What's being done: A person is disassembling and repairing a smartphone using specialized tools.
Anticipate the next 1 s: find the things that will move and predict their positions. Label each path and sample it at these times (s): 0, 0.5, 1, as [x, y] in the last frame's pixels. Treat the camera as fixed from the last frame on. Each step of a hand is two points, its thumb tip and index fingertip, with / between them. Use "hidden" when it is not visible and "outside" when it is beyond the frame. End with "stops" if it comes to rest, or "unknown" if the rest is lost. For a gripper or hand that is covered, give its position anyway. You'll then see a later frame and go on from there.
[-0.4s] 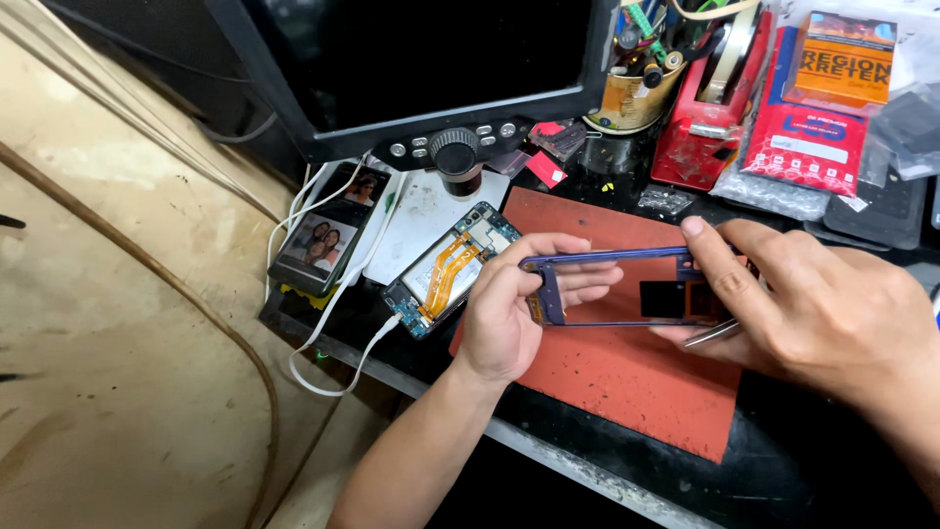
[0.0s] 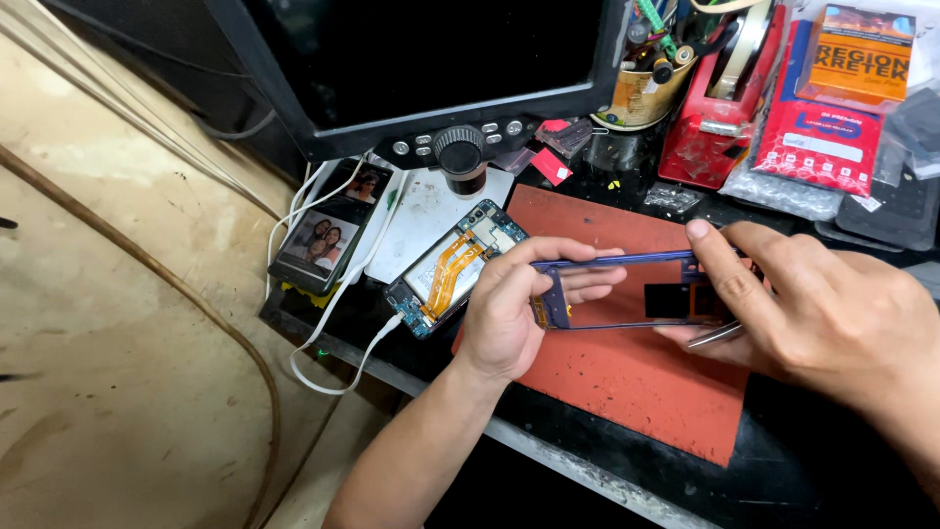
left hand: [554, 284]/[589, 256] [550, 264]/[575, 229] [545, 276]/[570, 258]

